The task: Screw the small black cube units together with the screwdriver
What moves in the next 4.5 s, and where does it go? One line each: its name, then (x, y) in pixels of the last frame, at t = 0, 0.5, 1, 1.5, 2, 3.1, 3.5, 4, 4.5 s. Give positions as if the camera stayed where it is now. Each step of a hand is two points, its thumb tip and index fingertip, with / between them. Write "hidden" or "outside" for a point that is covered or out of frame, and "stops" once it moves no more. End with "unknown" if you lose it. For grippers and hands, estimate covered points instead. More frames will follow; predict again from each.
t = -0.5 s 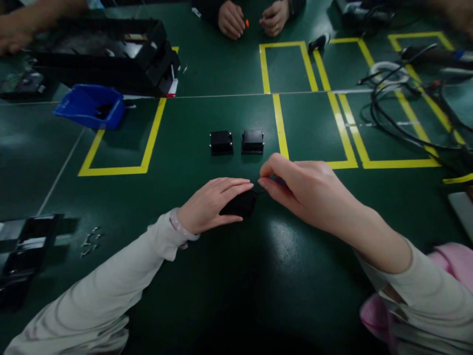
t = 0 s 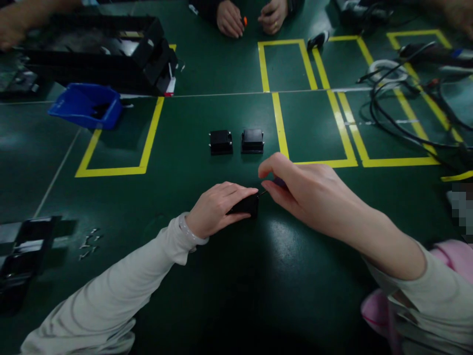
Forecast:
right hand: (265, 184)/(263, 181) (274, 179)/(272, 179) (273, 183)/(278, 188) (274, 183)/(275, 186) (277, 184)/(272, 183) (275, 185)/(267, 179) (276, 185)/(268, 182) (272, 186)/(270, 180) (273, 185)/(274, 187)

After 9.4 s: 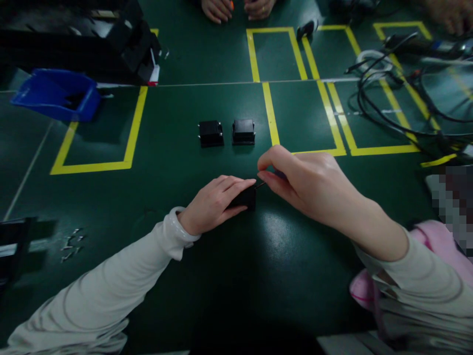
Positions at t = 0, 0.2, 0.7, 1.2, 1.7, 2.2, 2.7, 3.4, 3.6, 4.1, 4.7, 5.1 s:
purple-handled screwdriver: (273, 176) (273, 176) (274, 176) (273, 176) (273, 177) (270, 177) (284, 179) stops
left hand: (246, 207)/(254, 183) (246, 207)/(254, 182) (245, 207)/(255, 183) (245, 207)/(254, 183) (244, 207)/(249, 186) (240, 202)/(244, 185) (239, 202)/(252, 189) stops
right hand: (263, 173)/(263, 172) (266, 172)/(262, 172) (265, 175)/(262, 172) (264, 172)/(264, 173) (263, 175)/(261, 170) (264, 174)/(266, 170) (284, 170)/(285, 172) (293, 168)/(291, 168) (291, 169)/(291, 172) (291, 170)/(289, 170) stops

